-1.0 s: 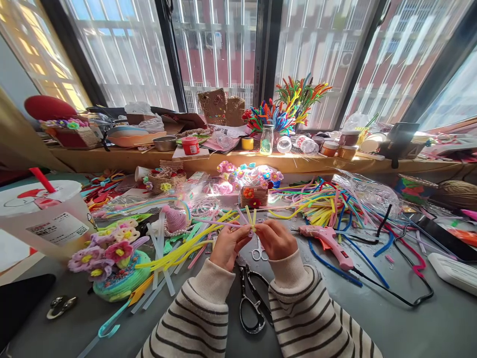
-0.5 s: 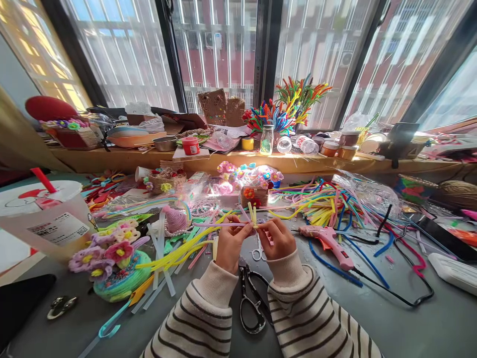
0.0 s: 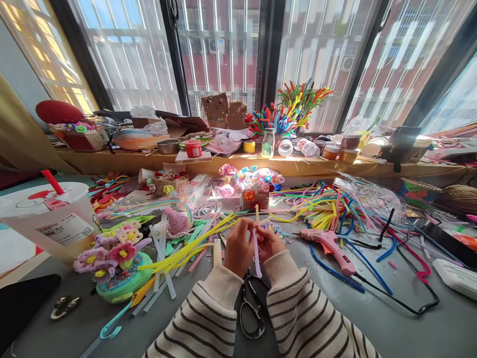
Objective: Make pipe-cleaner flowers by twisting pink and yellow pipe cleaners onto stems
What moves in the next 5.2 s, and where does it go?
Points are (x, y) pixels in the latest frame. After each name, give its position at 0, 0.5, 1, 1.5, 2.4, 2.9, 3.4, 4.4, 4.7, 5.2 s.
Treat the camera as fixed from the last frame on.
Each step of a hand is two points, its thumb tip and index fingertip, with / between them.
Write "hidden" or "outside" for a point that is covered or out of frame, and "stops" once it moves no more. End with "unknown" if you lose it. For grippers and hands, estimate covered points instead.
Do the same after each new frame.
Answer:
left hand: (255, 231)/(255, 231) (257, 225)/(244, 222) (257, 230)/(247, 226) (257, 233)/(251, 227) (253, 230)/(245, 228) (256, 231)/(248, 227) (258, 233)/(258, 231) (257, 230)/(256, 228) (256, 229)/(256, 226) (261, 231)/(258, 230)

